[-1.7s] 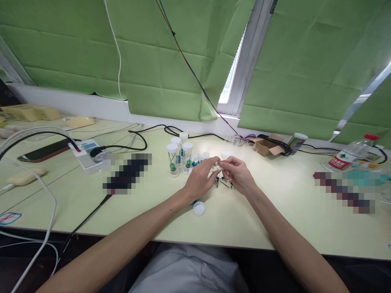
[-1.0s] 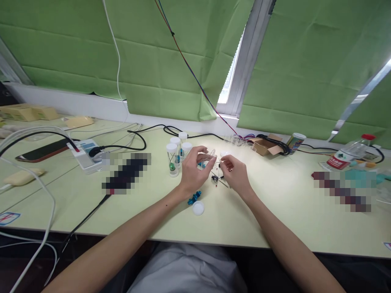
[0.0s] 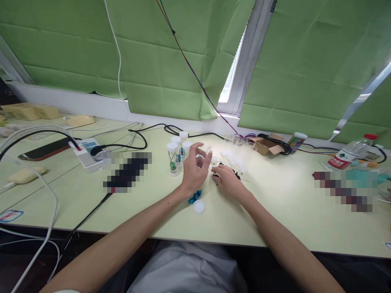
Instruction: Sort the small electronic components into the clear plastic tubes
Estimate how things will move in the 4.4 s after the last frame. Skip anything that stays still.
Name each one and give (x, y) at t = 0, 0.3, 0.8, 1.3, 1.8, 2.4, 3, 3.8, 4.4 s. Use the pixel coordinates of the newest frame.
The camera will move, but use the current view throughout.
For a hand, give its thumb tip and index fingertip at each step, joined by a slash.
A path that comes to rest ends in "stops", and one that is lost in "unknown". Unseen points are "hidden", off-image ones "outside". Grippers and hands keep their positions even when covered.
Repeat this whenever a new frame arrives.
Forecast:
clear plastic tube: (206, 157) (207, 158) (210, 160) (212, 161) stops
left hand: (211, 155)/(204, 146) (213, 157)/(207, 148) (216, 159)/(210, 151) (217, 161)/(211, 152) (218, 162)/(213, 154) (218, 162)/(213, 154) (219, 163)/(213, 154) (218, 162)/(212, 153) (220, 164)/(215, 156)
right hand: (215, 176)/(210, 174) (220, 172)/(211, 171) (222, 172)/(216, 172) (227, 168)/(221, 158) (226, 171)/(218, 160) (219, 168)/(217, 175) (216, 168)/(215, 169) (218, 168)/(216, 167) unknown

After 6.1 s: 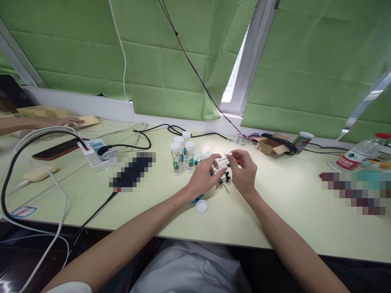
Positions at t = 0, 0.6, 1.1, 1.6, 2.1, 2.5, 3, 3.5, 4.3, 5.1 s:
clear plastic tube: (220, 164) (212, 158) (212, 158) (213, 160) (214, 161) (216, 161) (216, 163) (217, 163) (218, 167) (220, 169)
left hand: (226, 169)/(223, 159) (219, 158)/(213, 153) (218, 157)/(212, 152) (219, 159)/(213, 153) (221, 160)/(215, 154) (222, 162)/(217, 156) (223, 164)/(218, 158) (224, 165)/(219, 159) (223, 172)/(223, 166) (226, 172)/(222, 164)
right hand: (230, 156)/(231, 155) (229, 155)/(227, 155) (214, 168)/(209, 162) (220, 166)/(217, 165) (218, 162)/(218, 158) (227, 153)/(227, 151) (229, 153)/(225, 149) (224, 154)/(220, 154) (222, 157)/(223, 166) (231, 156)/(233, 165)

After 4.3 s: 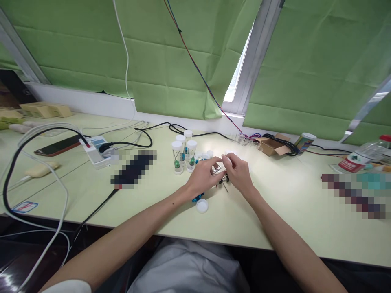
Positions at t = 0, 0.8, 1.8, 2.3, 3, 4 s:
clear plastic tube: (219, 167) (221, 168) (221, 171) (220, 171) (220, 171) (218, 177)
left hand: (225, 172)/(224, 166) (227, 171)/(224, 163) (230, 170)/(226, 171) (229, 170)/(224, 175) (229, 170)/(223, 177) (229, 166)/(222, 178)
right hand: (223, 157)/(225, 165) (233, 156)/(235, 165) (230, 156)/(235, 167) (232, 157)/(235, 167) (231, 159)/(233, 168) (229, 160)/(234, 168)

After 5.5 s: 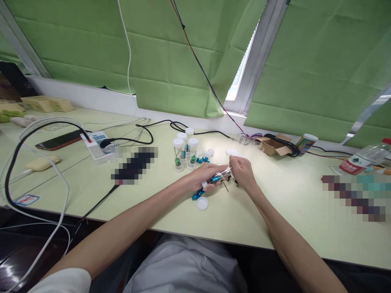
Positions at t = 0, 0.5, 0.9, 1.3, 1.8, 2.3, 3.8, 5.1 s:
clear plastic tube: (220, 176) (219, 176) (221, 170) (224, 170) (222, 165) (223, 165) (208, 155) (204, 151)
white tube cap: hidden hidden hidden hidden (236, 154) (237, 155) (210, 146) (206, 143)
left hand: (233, 164)/(227, 178) (231, 165)/(224, 178) (232, 167)/(225, 176) (231, 171)/(228, 168) (228, 167)/(226, 166) (228, 168)/(226, 165) (209, 156)/(205, 147) (206, 150)/(201, 145)
right hand: (232, 156)/(236, 168) (231, 156)/(235, 168) (233, 154)/(234, 167) (235, 153)/(233, 164) (226, 157)/(226, 153) (229, 155)/(227, 153) (224, 159)/(223, 154) (221, 160)/(220, 158)

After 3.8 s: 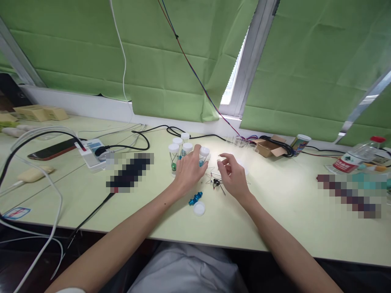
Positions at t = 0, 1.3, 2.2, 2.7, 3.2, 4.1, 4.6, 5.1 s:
left hand: (205, 161)/(201, 152) (202, 155)/(197, 150) (204, 156)/(201, 153) (206, 157)/(204, 148) (218, 179)/(216, 182) (216, 177)/(215, 180) (215, 177)/(215, 179) (213, 172)/(212, 176)
right hand: (219, 163)/(219, 158) (217, 164)/(216, 162) (216, 165)/(215, 163) (215, 166)/(214, 163) (225, 161)/(223, 160) (224, 162)/(222, 162) (224, 163)/(222, 162) (218, 174)/(219, 177)

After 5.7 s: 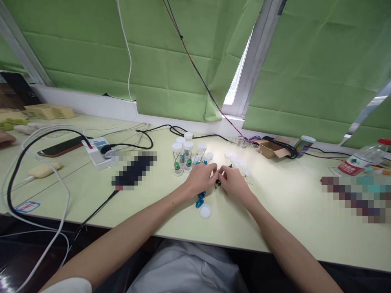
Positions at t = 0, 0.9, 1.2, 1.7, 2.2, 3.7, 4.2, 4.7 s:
round white lid: (205, 211) (207, 204) (215, 194) (212, 190) stops
bunch of blue components: (200, 199) hidden hidden hidden hidden (217, 173) stops
bunch of black components with wire leads: (218, 182) (227, 175) (227, 175) (227, 175) (220, 180) stops
left hand: (216, 172)/(214, 178) (206, 193)/(213, 198) (213, 186)/(217, 191) (216, 184)/(214, 187) (216, 180)/(216, 182) (219, 175)/(219, 174) stops
right hand: (220, 174)/(220, 178) (209, 203)/(207, 210) (210, 191)/(215, 198) (227, 159)/(227, 171) (221, 166)/(225, 178) (226, 182)/(227, 185) (228, 183)/(228, 186) (228, 179)/(229, 184)

